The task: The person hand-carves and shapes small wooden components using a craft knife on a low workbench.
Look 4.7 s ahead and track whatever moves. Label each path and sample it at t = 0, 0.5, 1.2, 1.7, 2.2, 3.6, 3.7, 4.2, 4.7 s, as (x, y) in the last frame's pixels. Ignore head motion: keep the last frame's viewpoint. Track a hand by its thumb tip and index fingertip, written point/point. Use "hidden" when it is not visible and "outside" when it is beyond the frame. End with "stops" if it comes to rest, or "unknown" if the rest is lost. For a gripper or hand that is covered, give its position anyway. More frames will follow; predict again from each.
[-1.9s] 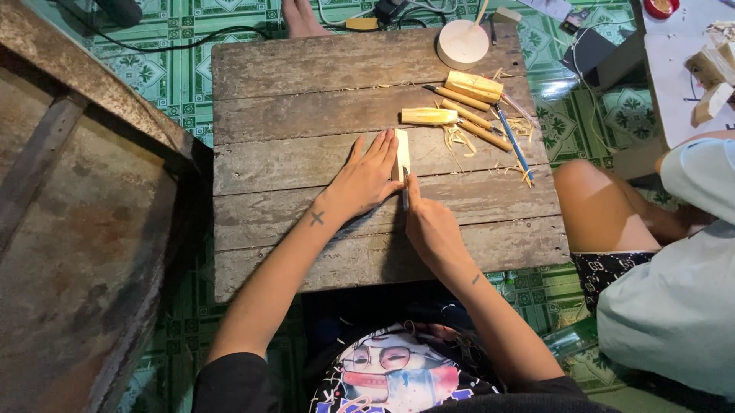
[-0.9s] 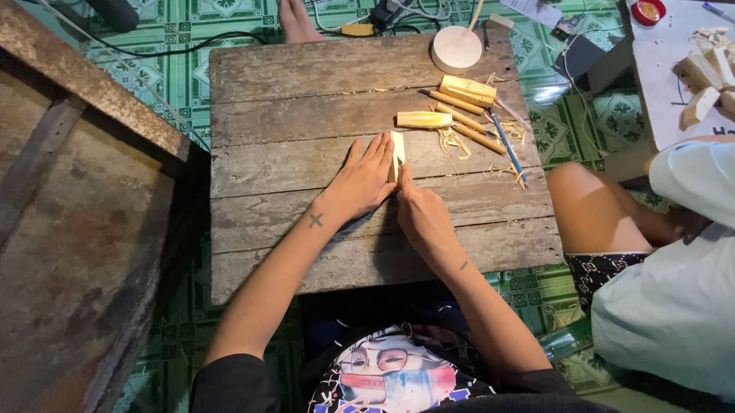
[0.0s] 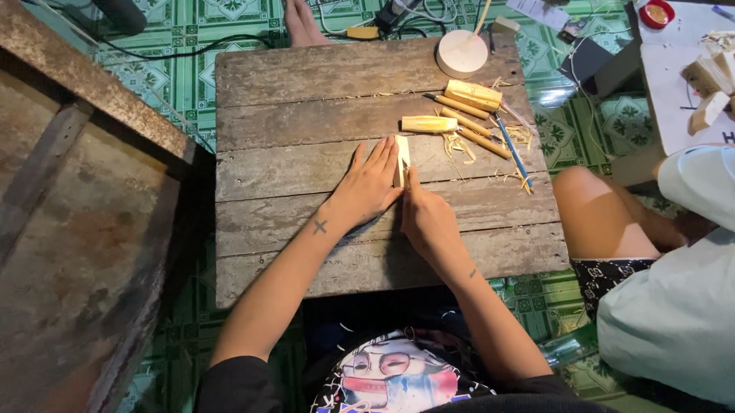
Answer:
wooden-handled craft knife: (407, 176) (410, 178) (415, 179) (414, 180) (422, 170) (407, 173) (407, 172) (405, 164) (405, 152)
right hand: (410, 203)/(414, 166) (417, 201)/(418, 173) (423, 199)/(420, 176) (424, 202)/(418, 177) (440, 190)/(428, 170) (411, 203)/(411, 169) (411, 202)/(411, 169) (408, 195)/(412, 159) (411, 175)/(410, 140)

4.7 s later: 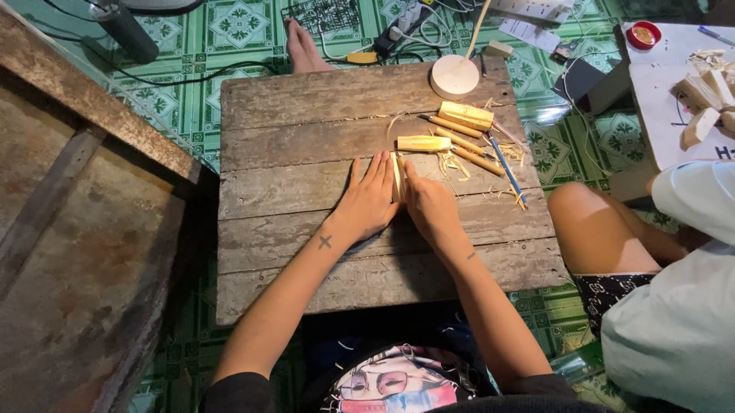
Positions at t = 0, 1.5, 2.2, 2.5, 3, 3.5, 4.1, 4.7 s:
wooden-handled craft knife: (402, 171) (407, 193) (407, 193) (406, 193) (405, 182) (405, 192) (404, 190) (404, 185)
right hand: (409, 194)/(407, 160) (414, 221)/(413, 189) (411, 212)/(413, 187) (407, 219)/(411, 184) (409, 205)/(410, 174) (409, 216)/(410, 185) (408, 217)/(410, 183) (407, 211)/(410, 175)

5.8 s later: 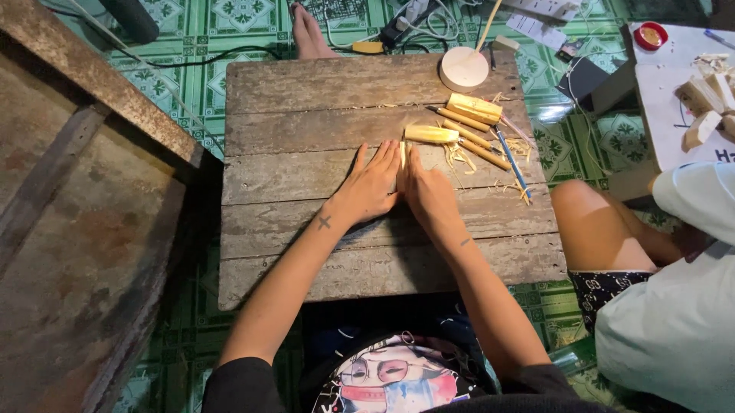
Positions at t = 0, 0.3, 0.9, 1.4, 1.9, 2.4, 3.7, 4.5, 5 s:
wooden-handled craft knife: (408, 157) (412, 168) (413, 186) (411, 176) (410, 172) (409, 167) (403, 167) (399, 159) (399, 161)
tapered yellowish wooden block: (432, 134) (427, 150) stops
left hand: (395, 193)/(398, 149) (401, 194)/(398, 149) (408, 195)/(398, 148) (408, 193)/(398, 147) (404, 194)/(398, 149) (402, 192)/(399, 150) (398, 191)/(390, 136) (387, 169)/(392, 134) (386, 170)/(393, 136)
right hand: (407, 185)/(414, 146) (413, 183)/(416, 156) (418, 208)/(419, 179) (411, 193)/(414, 169) (409, 196)/(415, 163) (407, 189)/(416, 161) (404, 187)/(406, 159) (398, 188)/(405, 152) (400, 185)/(405, 152)

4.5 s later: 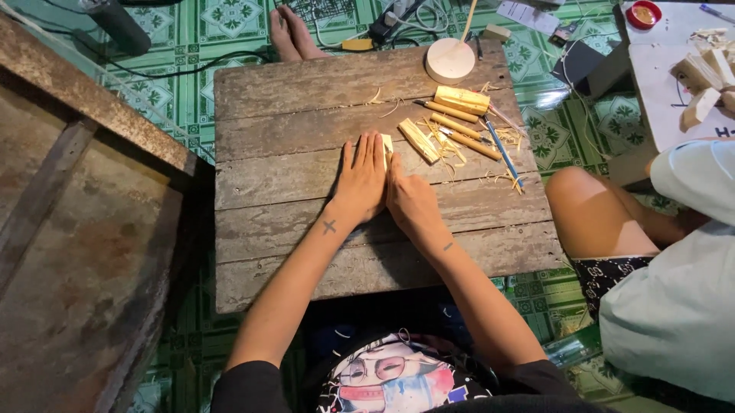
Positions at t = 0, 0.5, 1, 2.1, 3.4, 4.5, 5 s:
small pale wooden block: (386, 155) (387, 155) (386, 155) (379, 133) (345, 122) stops
wooden-handled craft knife: (389, 159) (389, 161) (389, 159) (393, 150) (358, 142) stops
left hand: (377, 170)/(380, 135) (375, 171)/(381, 136) (374, 173)/(380, 138) (395, 166)/(365, 106) (357, 124)/(359, 117) stops
right hand: (390, 188)/(395, 152) (392, 186)/(395, 152) (390, 182)/(394, 153) (395, 160)/(387, 136) (361, 160)/(362, 120) (346, 149)/(347, 111) (348, 152)/(347, 114)

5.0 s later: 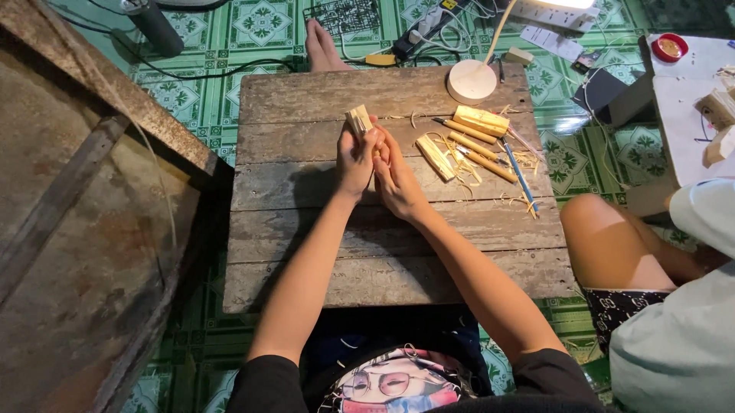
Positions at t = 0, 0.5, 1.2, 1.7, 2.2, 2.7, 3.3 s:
small pale wooden block: (361, 124) (366, 127) (377, 132) (378, 129) (378, 126) (377, 134) (391, 138)
wooden-handled craft knife: (373, 143) (376, 137) (388, 139) (389, 138) (387, 136) (426, 140) (425, 138)
left hand: (375, 125)/(376, 117) (385, 130)/(380, 124) (377, 128)/(384, 134) (379, 128)/(383, 133) (381, 124)/(376, 125) (373, 127)/(386, 135) (390, 130)/(395, 150)
right hand: (368, 153)/(368, 115) (382, 157)/(375, 128) (387, 148)/(382, 139) (387, 149)/(383, 136) (389, 146)/(386, 135) (419, 138)/(418, 132) (397, 131)/(400, 131)

